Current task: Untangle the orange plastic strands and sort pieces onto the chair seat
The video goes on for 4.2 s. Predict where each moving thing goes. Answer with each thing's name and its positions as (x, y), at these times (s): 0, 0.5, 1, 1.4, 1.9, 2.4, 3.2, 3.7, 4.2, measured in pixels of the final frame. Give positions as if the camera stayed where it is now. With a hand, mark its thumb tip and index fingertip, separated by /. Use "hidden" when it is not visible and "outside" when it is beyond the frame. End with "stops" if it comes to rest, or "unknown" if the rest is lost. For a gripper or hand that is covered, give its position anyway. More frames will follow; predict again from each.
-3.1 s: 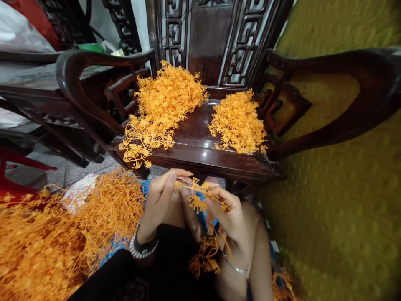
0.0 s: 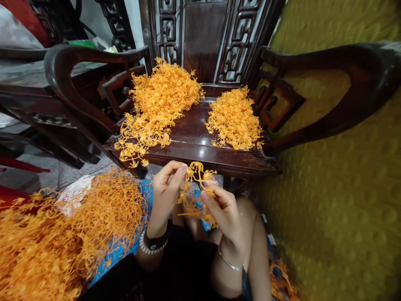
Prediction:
orange plastic branching strand: (197, 188) (232, 182) (232, 190) (231, 191) (260, 205) (268, 218) (295, 233) (287, 214) (243, 189)
left hand: (187, 167)/(188, 173) (219, 194)/(218, 181) (217, 190)/(214, 194) (213, 184)/(213, 194) (201, 172)/(208, 176) (208, 180)/(211, 179) (173, 164)/(179, 166) (114, 179)/(103, 187) unknown
right hand: (200, 191)/(197, 200) (235, 183)/(228, 176) (236, 181)/(232, 181) (241, 184)/(235, 189) (289, 195)/(276, 193) (300, 201)/(285, 203) (343, 220)/(321, 222) (320, 208)/(302, 204) (260, 183)/(254, 180)

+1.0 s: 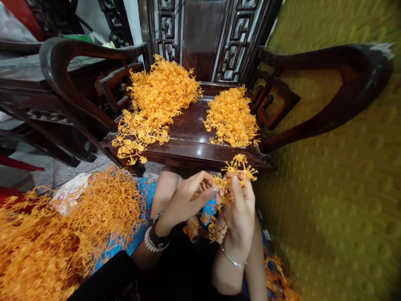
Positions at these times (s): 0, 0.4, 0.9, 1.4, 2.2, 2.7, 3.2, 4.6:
orange plastic branching strand: (229, 184) (229, 185) (257, 198) (264, 211) (289, 224) (282, 207) (240, 184) (270, 194)
left hand: (215, 184)/(212, 188) (211, 179)/(211, 189) (199, 168)/(206, 172) (206, 176)/(208, 175) (172, 160)/(177, 162) (112, 176)/(100, 184) unknown
right hand: (234, 176)/(230, 176) (239, 178)/(232, 184) (284, 188)/(271, 186) (294, 194)/(280, 196) (334, 211)/(313, 213) (312, 200)/(295, 197) (257, 177)/(250, 175) (291, 191)/(281, 195)

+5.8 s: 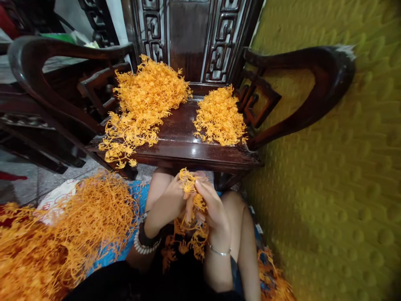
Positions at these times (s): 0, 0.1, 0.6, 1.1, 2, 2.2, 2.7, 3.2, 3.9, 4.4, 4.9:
orange plastic branching strand: (191, 205) (189, 203) (197, 180) (187, 167) (198, 147) (200, 155) (197, 188) (203, 186) (197, 187) (202, 209) (213, 194)
handful of small orange plastic florets: hidden hidden hidden hidden hidden hidden (174, 176) (180, 169) (183, 176) (144, 175) (172, 186)
left hand: (196, 193)/(210, 187) (192, 195)/(205, 191) (189, 177)/(194, 177) (185, 158)/(190, 166) (195, 133)/(196, 143) (202, 146)/(190, 157) (177, 163)/(176, 173) (181, 161)/(184, 165) (186, 175)/(185, 188) (129, 163)/(140, 177) (176, 167)/(180, 186)
right hand: (194, 180)/(183, 195) (194, 178)/(183, 196) (198, 175)/(191, 188) (192, 154)/(189, 159) (197, 136)/(200, 150) (198, 143)/(199, 156) (206, 165)/(207, 183) (191, 183)/(201, 174) (194, 191)/(196, 174) (196, 214)/(202, 224) (212, 192)/(210, 185)

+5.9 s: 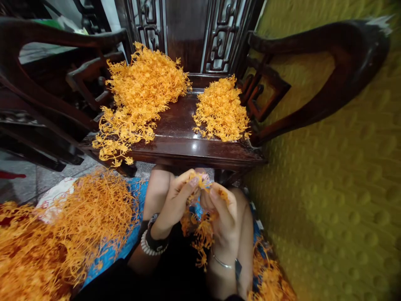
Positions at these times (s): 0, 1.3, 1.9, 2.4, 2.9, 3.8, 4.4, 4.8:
orange plastic branching strand: (204, 209) (207, 199) (188, 188) (202, 190) (196, 203) (211, 190) (206, 195) (205, 205)
handful of small orange plastic florets: (191, 181) (175, 182) (174, 177) (178, 181) (182, 184) (189, 189) (187, 190) (190, 193)
left hand: (199, 176)/(198, 189) (182, 175)/(183, 170) (175, 161)/(180, 170) (193, 172)/(192, 180) (196, 181)/(196, 190) (209, 194)/(203, 184) (204, 186)/(198, 198) (201, 182)/(200, 196)
right hand: (210, 186)/(215, 208) (220, 183)/(212, 183) (188, 189)/(186, 182) (194, 182)/(201, 184) (213, 188)/(216, 205) (237, 186)/(218, 165) (224, 179)/(215, 187) (204, 189)/(204, 203)

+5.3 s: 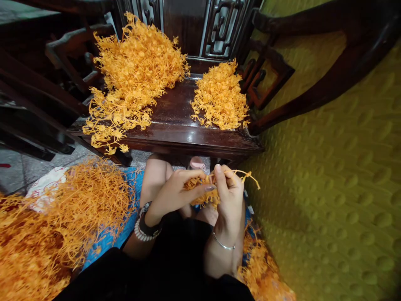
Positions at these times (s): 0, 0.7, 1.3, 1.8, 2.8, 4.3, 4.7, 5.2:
orange plastic branching strand: (212, 186) (203, 208) (212, 182) (216, 173) (221, 174) (226, 180) (221, 183) (222, 187)
handful of small orange plastic florets: (193, 182) (185, 185) (180, 172) (191, 177) (197, 173) (196, 179) (190, 179) (188, 185)
left hand: (214, 186)/(207, 191) (198, 179)/(190, 200) (187, 160)/(188, 158) (208, 173)/(204, 188) (198, 167)/(203, 189) (215, 184)/(202, 182) (205, 178)/(200, 184) (199, 172)/(196, 182)
right hand: (214, 164)/(214, 182) (220, 174)/(217, 196) (220, 162)/(211, 177) (227, 163)/(215, 178) (243, 162)/(228, 180) (213, 175)/(214, 184) (205, 178)/(203, 183) (203, 177)/(197, 181)

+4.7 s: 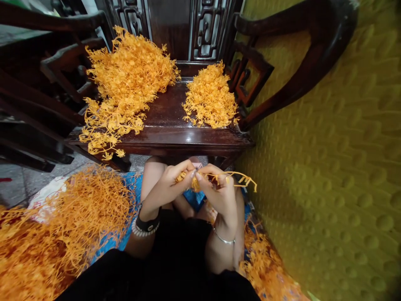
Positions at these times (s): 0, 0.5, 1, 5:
orange plastic branching strand: (212, 177) (212, 181) (205, 190) (194, 167)
handful of small orange plastic florets: (182, 176) (180, 181) (172, 182) (187, 207)
left hand: (196, 174)/(192, 180) (189, 168)/(188, 178) (189, 177)/(180, 189) (197, 196)/(202, 187)
right hand: (196, 174)/(195, 179) (194, 173)/(188, 177) (188, 180)/(185, 186) (239, 162)/(243, 156)

